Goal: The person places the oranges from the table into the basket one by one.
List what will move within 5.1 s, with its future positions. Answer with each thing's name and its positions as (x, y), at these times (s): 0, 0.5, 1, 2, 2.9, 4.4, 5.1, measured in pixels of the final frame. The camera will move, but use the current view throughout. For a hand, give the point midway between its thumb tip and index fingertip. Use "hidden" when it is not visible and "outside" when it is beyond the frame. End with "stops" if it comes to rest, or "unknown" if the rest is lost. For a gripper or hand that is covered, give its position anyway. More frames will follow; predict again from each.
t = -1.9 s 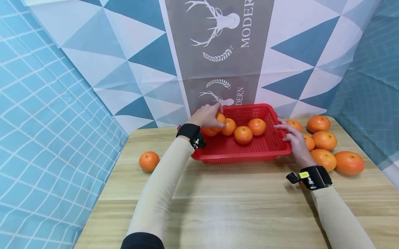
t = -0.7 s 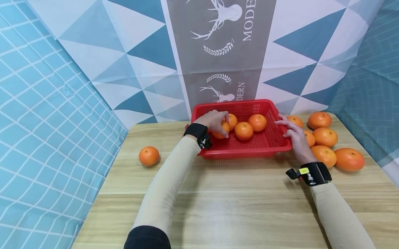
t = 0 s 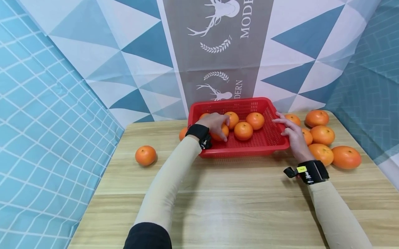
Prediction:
left hand: (224, 133) (224, 133) (224, 127) (205, 117) (173, 128) (144, 149) (145, 155)

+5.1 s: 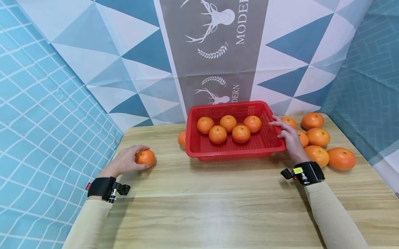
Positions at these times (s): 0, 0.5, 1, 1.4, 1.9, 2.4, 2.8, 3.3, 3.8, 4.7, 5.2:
orange: (145, 159) (145, 159) (145, 158) (143, 153) (151, 145) (167, 133) (184, 128) (198, 122) (206, 127) (207, 142) (208, 145)
left hand: (145, 158) (145, 160) (144, 158) (143, 153) (150, 143) (167, 132) (183, 127) (198, 122) (207, 128) (207, 143) (207, 147)

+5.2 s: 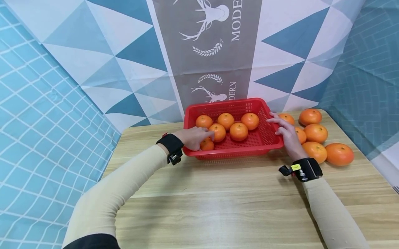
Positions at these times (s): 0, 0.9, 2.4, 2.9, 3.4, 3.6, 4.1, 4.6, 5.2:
left hand: (204, 146) (203, 146) (176, 127) (164, 126) (167, 131) (169, 131) (176, 132) (180, 136) (174, 136)

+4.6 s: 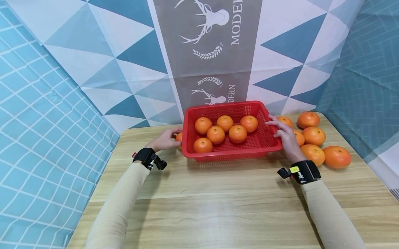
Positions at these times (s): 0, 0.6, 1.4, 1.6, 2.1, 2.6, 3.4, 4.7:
orange: (181, 141) (177, 141) (169, 136) (168, 134) (167, 127) (178, 121) (211, 118) (231, 132)
left hand: (180, 138) (173, 138) (167, 135) (166, 134) (165, 126) (176, 120) (211, 117) (231, 131)

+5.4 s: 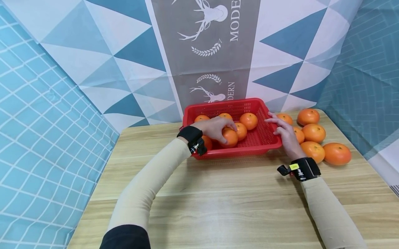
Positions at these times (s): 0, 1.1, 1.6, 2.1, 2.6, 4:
left hand: (230, 138) (228, 142) (229, 139) (228, 125) (220, 120) (183, 121)

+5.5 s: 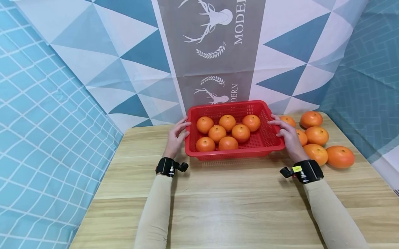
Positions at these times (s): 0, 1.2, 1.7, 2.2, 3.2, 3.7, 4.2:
orange: (299, 139) (299, 139) (299, 139) (294, 139) (294, 137) (300, 115) (289, 112)
right hand: (272, 127) (279, 118) (299, 123) (289, 138) (290, 137) (298, 114) (289, 110)

